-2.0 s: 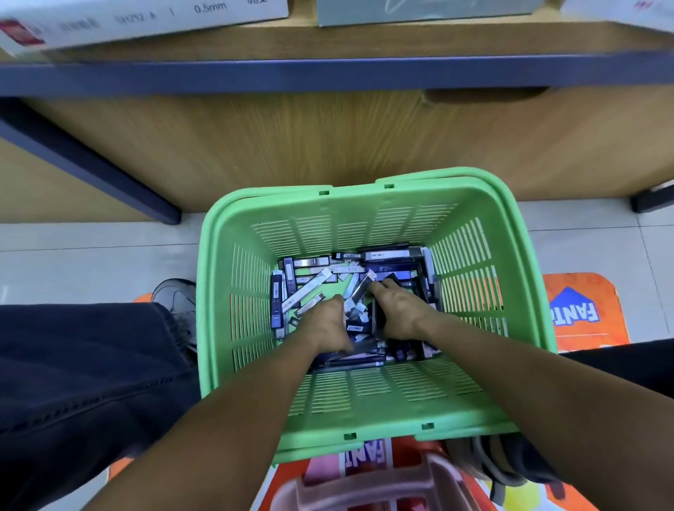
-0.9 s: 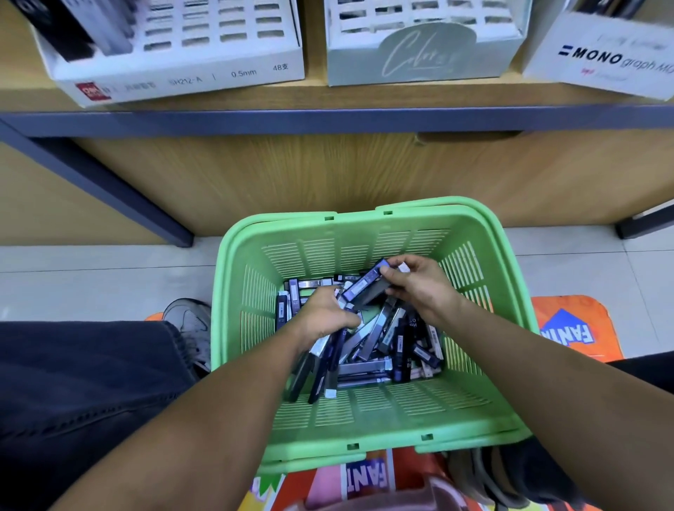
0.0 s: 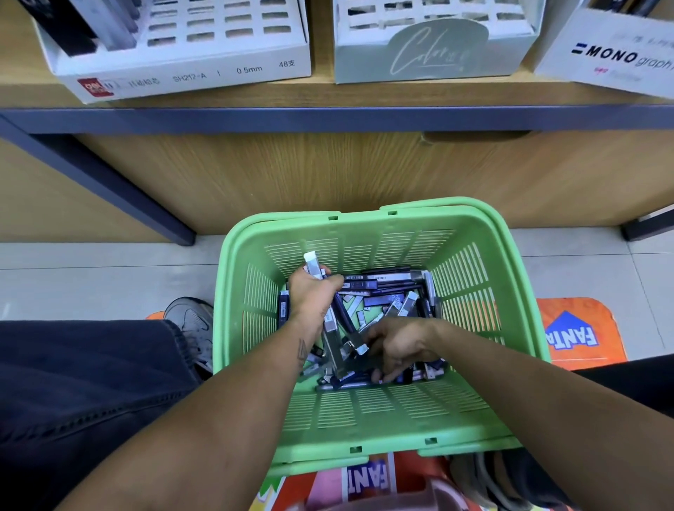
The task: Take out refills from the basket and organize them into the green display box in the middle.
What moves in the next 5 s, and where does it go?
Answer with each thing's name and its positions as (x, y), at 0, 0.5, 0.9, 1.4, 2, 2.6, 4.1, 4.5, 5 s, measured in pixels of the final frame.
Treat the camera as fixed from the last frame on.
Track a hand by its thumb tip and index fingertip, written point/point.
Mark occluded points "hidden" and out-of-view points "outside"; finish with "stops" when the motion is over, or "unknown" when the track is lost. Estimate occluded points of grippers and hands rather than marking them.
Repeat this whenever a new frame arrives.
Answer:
bunch of refill cases: (327, 310) (340, 304) (335, 306) (346, 289) (329, 214) outside outside outside outside
gray refill case with pink cap: hidden hidden (374, 335) (391, 291) (473, 302) hidden hidden hidden hidden
left hand: (339, 284)/(332, 277) (360, 295)/(349, 281) (350, 301)/(341, 289) (375, 293)/(366, 279) (387, 221)/(377, 202) outside outside outside outside
right hand: (386, 373)/(359, 351) (360, 348)/(355, 335) (395, 348)/(381, 329) (392, 292)/(383, 279) (417, 174)/(441, 178) outside outside outside (359, 30)/outside

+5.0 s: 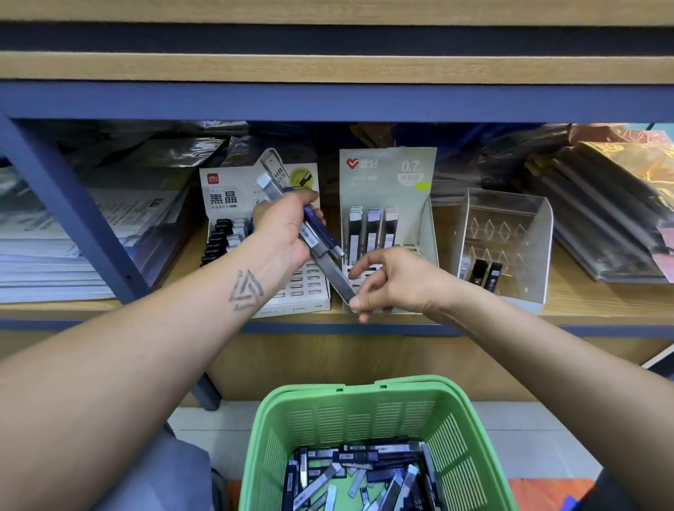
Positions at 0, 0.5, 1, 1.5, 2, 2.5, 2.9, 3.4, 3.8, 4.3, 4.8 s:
bunch of refill cases: (305, 223) (301, 238) (323, 250) (306, 252) (316, 260) (318, 268) (323, 278) (313, 280) (296, 264) (314, 252) (306, 257)
gray refill case with light blue cap: (335, 274) (357, 270) (354, 260) (361, 237) (355, 244) hidden hidden hidden (353, 234) stops
gray refill case with light blue cap: hidden hidden hidden hidden hidden (332, 240) (346, 246) (362, 226) (373, 233) (358, 251) (359, 242)
dark blue HB refill case: (319, 230) (304, 256) (321, 271) (308, 273) (316, 279) (317, 288) (324, 295) (314, 286) (297, 271) (310, 269) (308, 268)
left hand: (319, 199)/(304, 197) (340, 242)/(332, 237) (358, 261)/(351, 244) (336, 255)/(322, 239) (343, 261)/(329, 247) (357, 276)/(347, 262) (354, 286)/(349, 268) (350, 276)/(342, 262) (328, 261)/(323, 258) (351, 256)/(344, 247) (338, 259)/(327, 250)
right hand: (352, 308)/(352, 284) (388, 257)/(379, 244) (378, 228)/(379, 218) (371, 215)/(371, 208) (372, 219)/(355, 212) (348, 217)/(356, 211) (358, 220)/(366, 215) (394, 198)/(394, 194) (398, 209)/(397, 198) (378, 218)/(377, 207) (373, 218)/(370, 207)

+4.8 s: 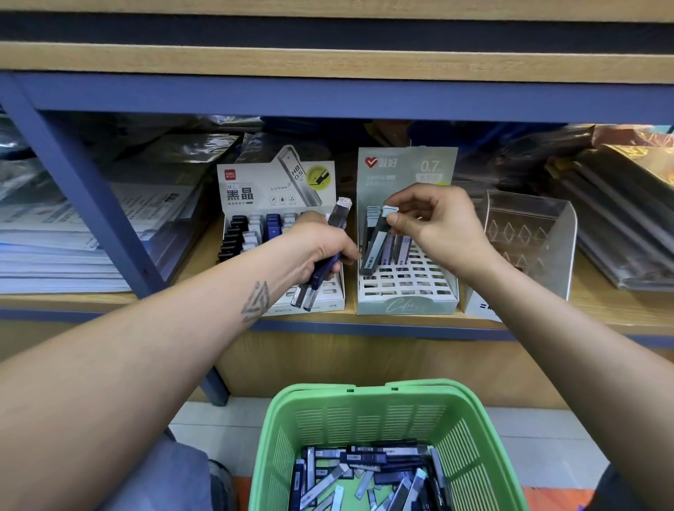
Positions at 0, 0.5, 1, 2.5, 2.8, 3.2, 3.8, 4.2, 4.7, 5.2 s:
bunch of refill cases: (322, 256) (322, 258) (321, 258) (343, 246) (353, 244) (353, 249) (352, 249) (291, 241) (249, 247) (227, 230)
gray refill case with pink cap: hidden hidden hidden (415, 232) (414, 240) (408, 243) (406, 247) stops
dark blue HB refill case: (324, 268) (324, 269) (323, 270) (340, 258) (349, 254) (349, 259) (357, 256) (345, 230) (293, 243) (267, 253)
left hand: (355, 259)/(343, 249) (356, 262)/(344, 253) (355, 262)/(345, 256) (380, 245)/(370, 242) (392, 241)/(382, 239) (394, 245)/(382, 244) (395, 206)/(386, 238) (334, 194)/(322, 213) (264, 207)/(263, 212) (245, 200)/(251, 210)
right hand: (392, 218)/(389, 207) (386, 225)/(378, 215) (391, 230)/(377, 222) (430, 204)/(427, 193) (423, 211)/(422, 207) (417, 221)/(411, 209) (383, 237)/(378, 236) (367, 215)/(373, 206) (297, 227)/(294, 220) (273, 244)/(269, 239)

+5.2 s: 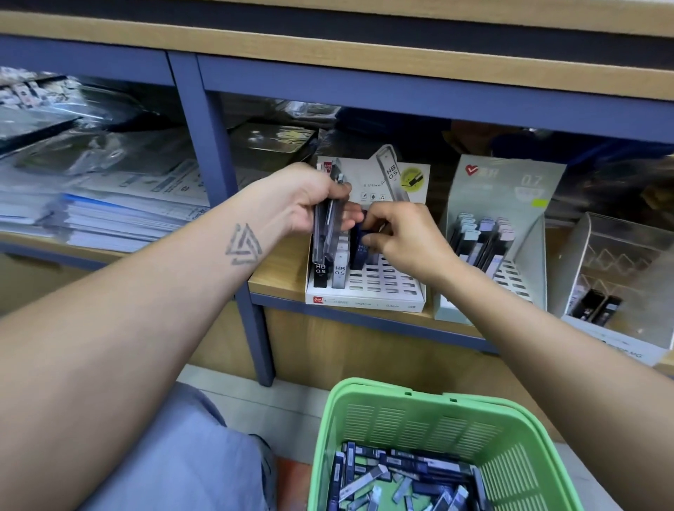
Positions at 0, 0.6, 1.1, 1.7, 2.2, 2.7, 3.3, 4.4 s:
bunch of refill cases: (327, 219) (332, 222) (418, 254) (437, 260) (435, 261) (412, 246) (412, 246) hidden
gray refill case with light blue cap: hidden hidden (425, 266) (491, 256) (493, 263) (479, 255) (471, 265) hidden
left hand: (348, 193)/(354, 203) (354, 198)/(361, 209) (452, 243)/(456, 250) (470, 258)/(466, 263) (464, 263)/(463, 266) (439, 241)/(434, 238) (439, 240)/(435, 237) (439, 238)/(436, 249)
right hand: (367, 238)/(365, 233) (383, 236)/(365, 210) (459, 230)/(457, 229) (533, 239)/(523, 225) (520, 234)/(517, 221) (497, 229)/(496, 217) (488, 239)/(481, 231) (518, 224)/(524, 214)

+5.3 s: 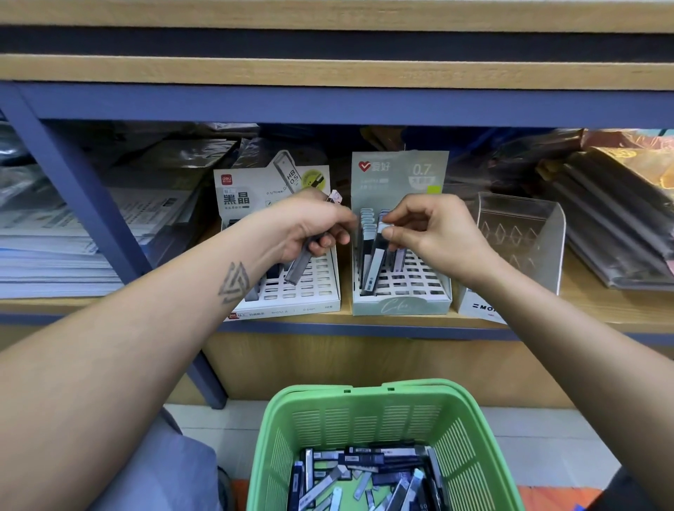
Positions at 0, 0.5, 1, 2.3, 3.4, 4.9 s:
gray refill case with light blue cap: (376, 259) (368, 266) (370, 266) (369, 272) stops
gray refill case with pink cap: (312, 240) (309, 241) (309, 242) (350, 243) (405, 244) (401, 253)
left hand: (352, 224)/(350, 231) (350, 225)/(347, 229) (350, 230)/(344, 232) (375, 236)/(390, 245) (372, 232)/(372, 232) (373, 248)/(384, 210)
right hand: (385, 234)/(387, 229) (379, 243)/(373, 240) (381, 244)/(379, 226) (382, 210)/(377, 204) (417, 217)/(414, 209) (416, 229)/(410, 225)

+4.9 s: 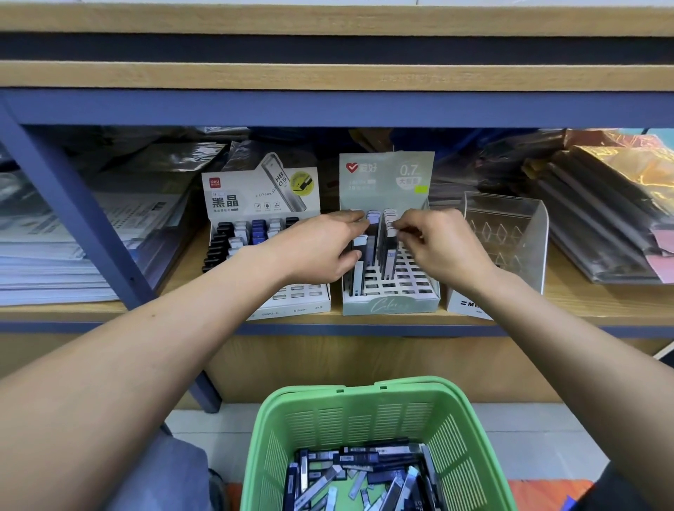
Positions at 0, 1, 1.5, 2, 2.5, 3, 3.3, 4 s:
bunch of dark refill cases: hidden hidden hidden hidden hidden (371, 470) (367, 474) (351, 469)
left hand: (361, 248)/(371, 211) (319, 425)/(322, 429) outside/(340, 459) (365, 501)/(355, 457) (367, 495)/(355, 493) (377, 452)/(366, 476) (380, 454)/(364, 471) (364, 467)/(355, 464)
right hand: (403, 228)/(397, 225) (432, 460)/(420, 456) (419, 508)/(400, 442) (391, 506)/(399, 435) (379, 500)/(400, 453) (373, 495)/(382, 475) (367, 507)/(366, 474) (389, 495)/(368, 457)

